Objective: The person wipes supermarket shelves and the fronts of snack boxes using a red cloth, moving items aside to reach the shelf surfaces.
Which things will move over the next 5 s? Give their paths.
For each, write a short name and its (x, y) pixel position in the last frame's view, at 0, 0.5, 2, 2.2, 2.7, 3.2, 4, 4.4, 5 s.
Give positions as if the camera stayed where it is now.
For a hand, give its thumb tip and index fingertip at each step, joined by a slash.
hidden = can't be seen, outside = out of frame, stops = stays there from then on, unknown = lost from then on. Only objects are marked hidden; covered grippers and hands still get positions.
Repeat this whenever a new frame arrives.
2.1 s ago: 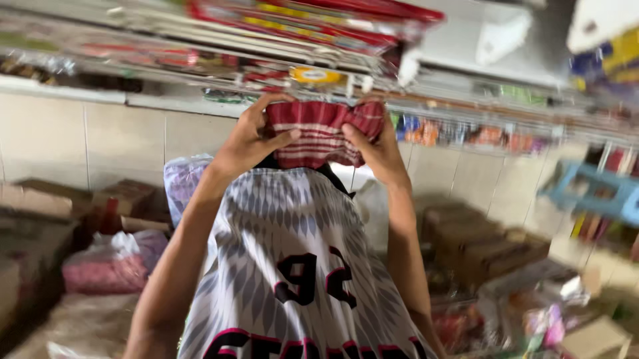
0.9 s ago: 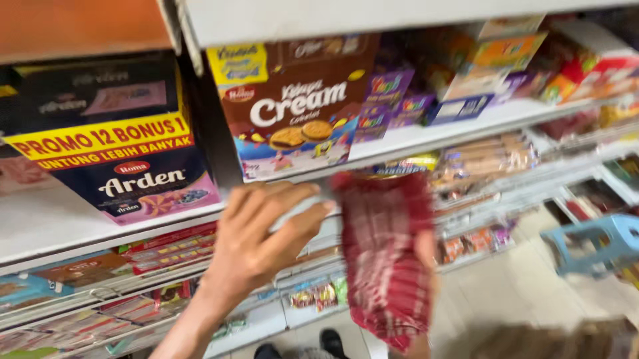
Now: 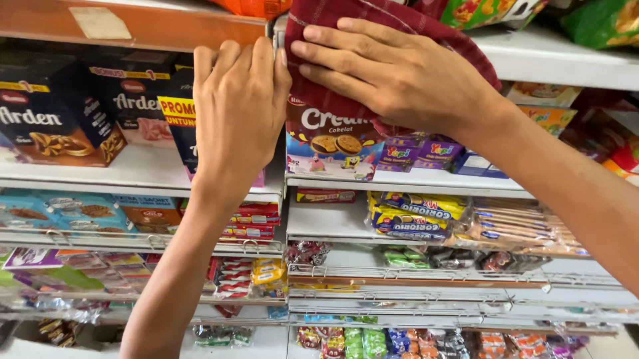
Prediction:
red plaid cloth: (384, 60) (378, 36) (487, 85) (539, 84) (586, 92) (521, 91) (546, 94) (503, 103) (612, 114)
left hand: (279, 59)/(268, 81) (272, 45)/(261, 73) (323, 71)/(288, 38) (394, 82)/(386, 41) outside outside outside outside (532, 91)/(573, 33)
right hand: (351, 85)/(307, 57) (351, 81)/(309, 51) (444, 139)/(428, 83) (512, 104)/(525, 64) (551, 83)/(617, 43) (485, 101)/(545, 61) (501, 103)/(560, 55) (466, 118)/(520, 68) (565, 106)/(638, 69)

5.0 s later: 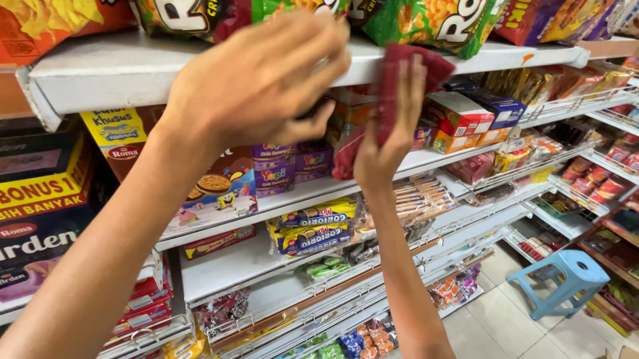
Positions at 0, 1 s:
red plaid cloth: (397, 100) (461, 99)
left hand: (327, 96)/(325, 47) (432, 117)/(437, 100)
right hand: (370, 102)/(394, 64) (448, 104)/(469, 75)

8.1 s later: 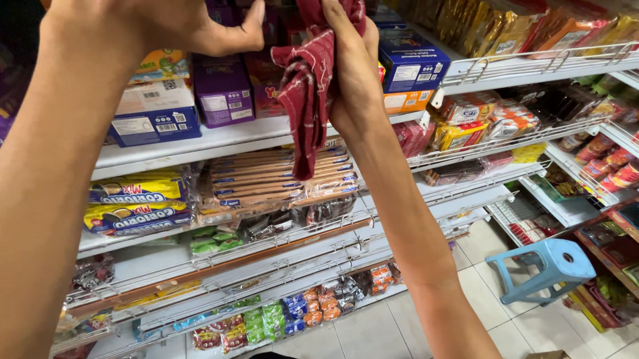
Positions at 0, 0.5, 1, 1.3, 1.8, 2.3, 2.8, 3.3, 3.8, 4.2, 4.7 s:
red plaid cloth: (315, 75) (314, 82) (413, 85) (434, 92) (492, 90) outside (428, 5) (451, 11) (371, 21) (402, 15) (431, 15)
right hand: (330, 0)/(320, 5) (329, 10)/(322, 15) (434, 23)/(430, 26) (455, 44)/(458, 38) (502, 62)/(497, 53) outside (431, 15)/outside (424, 14)/outside (360, 29)/outside (384, 27)/outside (412, 19)/outside

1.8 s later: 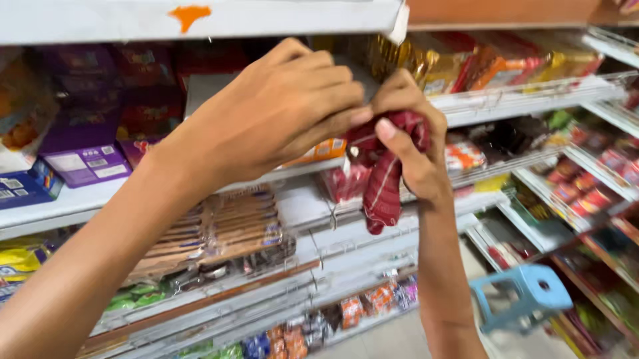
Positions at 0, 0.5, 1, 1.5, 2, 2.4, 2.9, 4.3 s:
red plaid cloth: (387, 158) (353, 37) (297, 58) (321, 65) (214, 82) (237, 79) (283, 75) (242, 57)
right hand: (393, 125)/(389, 112) (315, 34)/outside (306, 68)/(297, 27) (293, 68)/(286, 23) (209, 90)/(184, 36) (224, 92)/(197, 37) (265, 79)/(274, 12) (218, 68)/(217, 4)

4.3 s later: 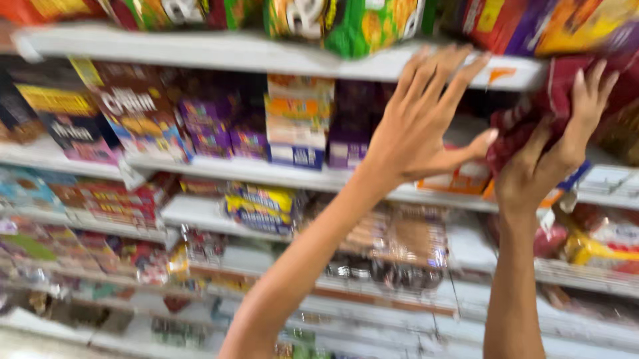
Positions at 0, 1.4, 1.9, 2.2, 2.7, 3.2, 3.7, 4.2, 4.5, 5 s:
red plaid cloth: (554, 110) (485, 235) (453, 226) (429, 220) (437, 234) outside outside outside outside outside
left hand: (496, 137)/(480, 55) (398, 243)/(382, 204) (400, 236)/(387, 203) (394, 239)/(383, 207) (437, 254)/(414, 235) outside/(625, 358) outside outside outside outside
right hand: (530, 115)/(549, 77) (450, 239)/(471, 218) (433, 240)/(438, 212) (402, 238)/(393, 210) (433, 253)/(420, 233) outside outside outside outside outside

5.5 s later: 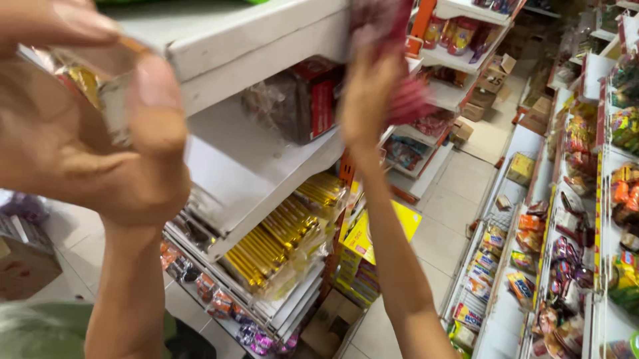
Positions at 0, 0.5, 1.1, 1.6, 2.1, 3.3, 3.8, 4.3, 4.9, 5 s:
red plaid cloth: (384, 60) (268, 75) (311, 275) (147, 191) (64, 116) outside outside outside outside outside
left hand: (175, 76)/(158, 54) (23, 89)/(35, 93) outside/(173, 262) (153, 197)/(162, 190) (64, 116)/(63, 111) outside outside outside outside outside
right hand: (386, 41)/(400, 33) (251, 108)/(266, 44) (282, 259)/(297, 223) (135, 203)/(131, 164) (75, 114)/(81, 106) outside outside outside outside outside

